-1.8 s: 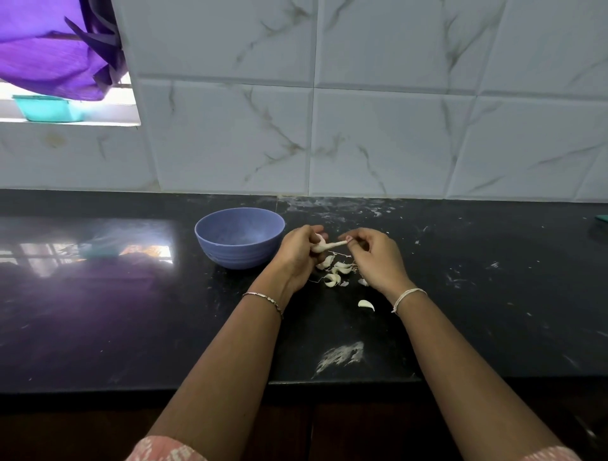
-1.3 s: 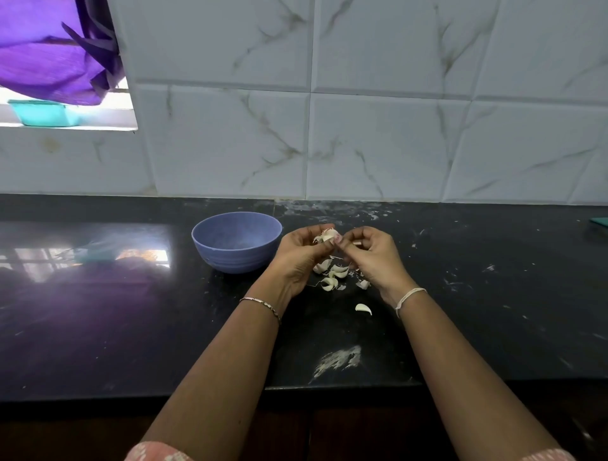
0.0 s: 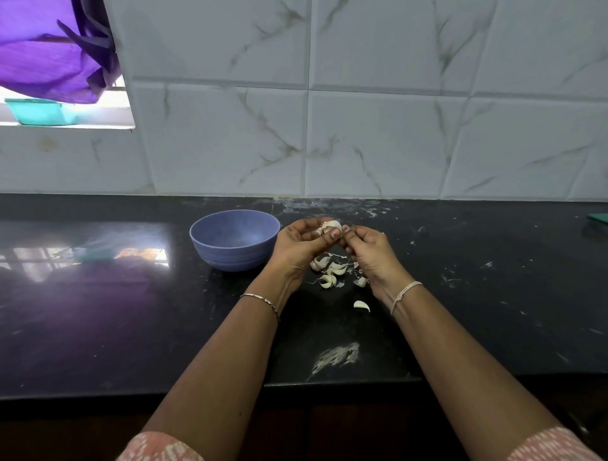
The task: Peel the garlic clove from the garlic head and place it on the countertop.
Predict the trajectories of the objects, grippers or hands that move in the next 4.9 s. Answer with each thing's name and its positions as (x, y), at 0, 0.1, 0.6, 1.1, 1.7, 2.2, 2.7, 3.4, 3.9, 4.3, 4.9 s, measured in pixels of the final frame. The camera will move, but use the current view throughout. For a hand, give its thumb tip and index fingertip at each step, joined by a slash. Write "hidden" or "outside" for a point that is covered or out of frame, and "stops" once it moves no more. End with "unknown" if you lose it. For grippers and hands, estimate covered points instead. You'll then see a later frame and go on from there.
garlic head with stalk: (330, 227) (330, 227) (330, 235) (328, 247) (324, 249) (333, 247) (334, 248) (335, 242) (334, 248) (340, 250) (336, 240)
left hand: (339, 237)/(334, 224) (341, 238)/(335, 222) (344, 238)/(341, 227) (330, 231)/(335, 240) (323, 233)/(326, 244) (324, 224)/(332, 237) (335, 234)/(337, 247) (329, 230)/(331, 237) (338, 244)/(334, 240) (332, 234)/(323, 243) (333, 240)/(332, 245)
right hand: (342, 227)/(339, 240) (343, 228)/(340, 241) (340, 229)/(335, 245) (336, 235)/(333, 247) (333, 240)/(333, 251) (339, 239)/(338, 247) (342, 242)/(346, 250) (325, 240)/(331, 254) (336, 259)/(330, 253) (336, 255)/(331, 256) (338, 246)/(342, 238)

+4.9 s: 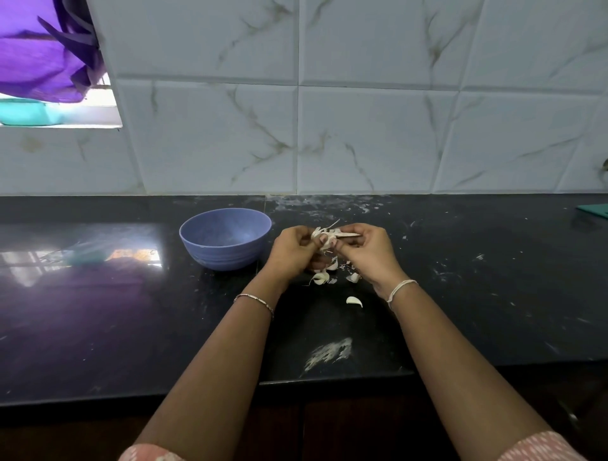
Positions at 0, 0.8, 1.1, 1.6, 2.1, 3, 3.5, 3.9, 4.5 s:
left hand: (325, 236)/(325, 241) (319, 232)/(322, 237) (319, 235)/(319, 240) (323, 241)/(322, 245) (317, 234)/(315, 230) (322, 230)/(320, 230) (332, 251)/(328, 243) (324, 247)/(326, 243) (330, 240)/(329, 236)

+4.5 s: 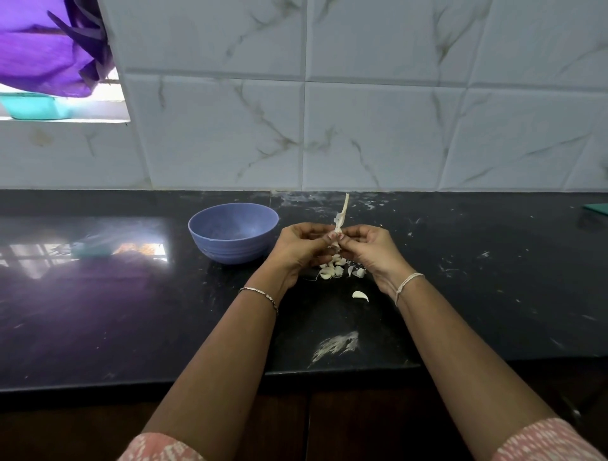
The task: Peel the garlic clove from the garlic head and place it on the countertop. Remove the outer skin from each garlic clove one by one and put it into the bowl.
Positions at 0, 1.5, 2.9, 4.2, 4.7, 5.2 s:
garlic head with stalk: (338, 227) (329, 220) (347, 221) (373, 218) (384, 239) (390, 250)
left hand: (337, 235)/(336, 231) (327, 223)/(330, 223) (328, 236)/(329, 234) (332, 235)/(332, 235) (332, 236)/(326, 228) (372, 271)/(359, 255)
right hand: (333, 236)/(334, 236) (337, 223)/(339, 226) (342, 226)/(341, 224) (362, 223)/(363, 222) (385, 250)/(391, 247) (384, 235)/(384, 238)

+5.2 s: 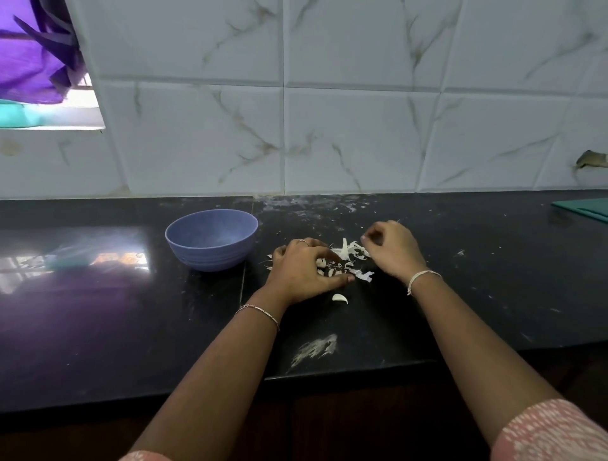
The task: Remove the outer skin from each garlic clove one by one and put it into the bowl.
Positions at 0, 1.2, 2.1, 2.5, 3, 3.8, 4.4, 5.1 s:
curved pale garlic clove: (339, 298) (339, 298) (339, 298) (351, 303) hidden hidden (285, 250) (285, 236)
papery garlic skin: (362, 275) (372, 258) (385, 257) (391, 256) stops
left hand: (351, 273)/(339, 258) (336, 271)/(336, 266) (287, 277)/(297, 263) (290, 276)/(293, 268) (282, 274)/(286, 270) (279, 273)/(282, 271) (293, 267)/(288, 246) (290, 241)/(294, 231)
right hand: (363, 237)/(363, 240) (355, 258)/(352, 257) (329, 280)/(330, 281) (358, 302)/(344, 302) (314, 293)/(319, 286) (316, 285)/(313, 290) (292, 251)/(298, 245) (292, 231)/(293, 240)

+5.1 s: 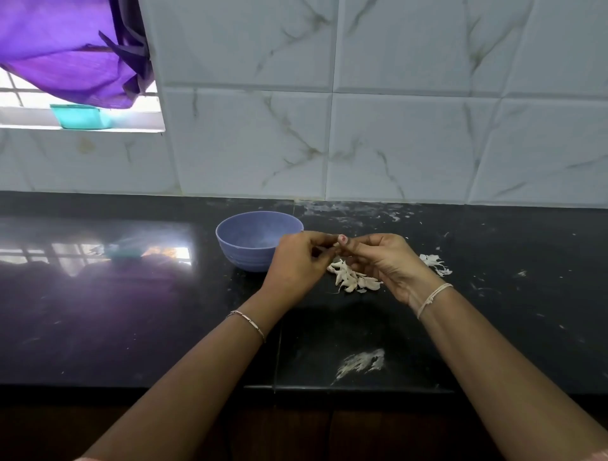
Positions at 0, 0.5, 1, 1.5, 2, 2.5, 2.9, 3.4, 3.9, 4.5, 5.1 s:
curved pale garlic clove: (339, 243) (363, 237) (360, 239) (358, 237) (356, 236) (356, 236) (360, 238) (356, 234) (359, 245) hidden hidden
left hand: (336, 248)/(341, 238) (359, 245)/(358, 239) (357, 244)/(355, 238) (353, 242)/(356, 234) (355, 240)/(355, 235) (355, 241)/(355, 235) (357, 241)/(358, 234) (353, 239)/(359, 234) (355, 242)/(355, 239) (350, 268)/(354, 262) (357, 265)/(362, 261)
right hand: (341, 238)/(340, 247) (365, 239)/(361, 242) (360, 239)/(360, 241) (352, 239)/(352, 238) (356, 242)/(352, 237) (354, 237)/(358, 238) (359, 241)/(360, 241) (400, 247)/(409, 250) (362, 246)/(360, 244) (357, 281)/(357, 276) (369, 295)/(372, 290)

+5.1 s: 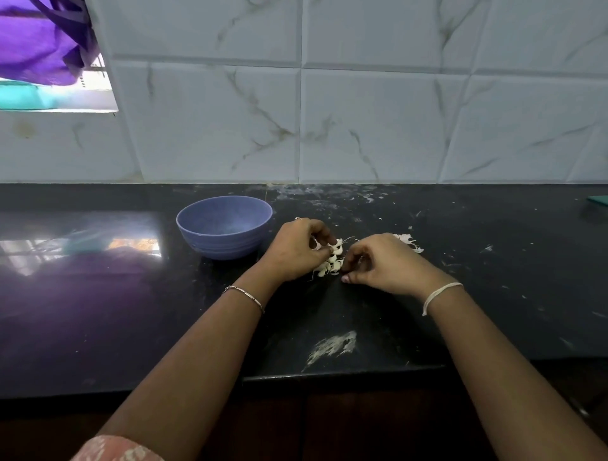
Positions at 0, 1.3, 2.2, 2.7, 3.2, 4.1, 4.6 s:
small garlic clove: hidden (350, 280) (349, 273) (337, 277) (341, 279) (348, 272) (353, 247)
left hand: (329, 247)/(334, 243) (326, 252)/(332, 244) (318, 244)/(322, 238) (324, 260)/(334, 256) (329, 276)/(329, 271) (348, 288)/(341, 268) (327, 255)/(322, 251)
right hand: (342, 277)/(345, 272) (351, 282)/(346, 276) (351, 271)/(345, 270) (340, 278)/(331, 274) (346, 275)/(343, 277) (350, 273)/(341, 271) (351, 249)/(349, 244)

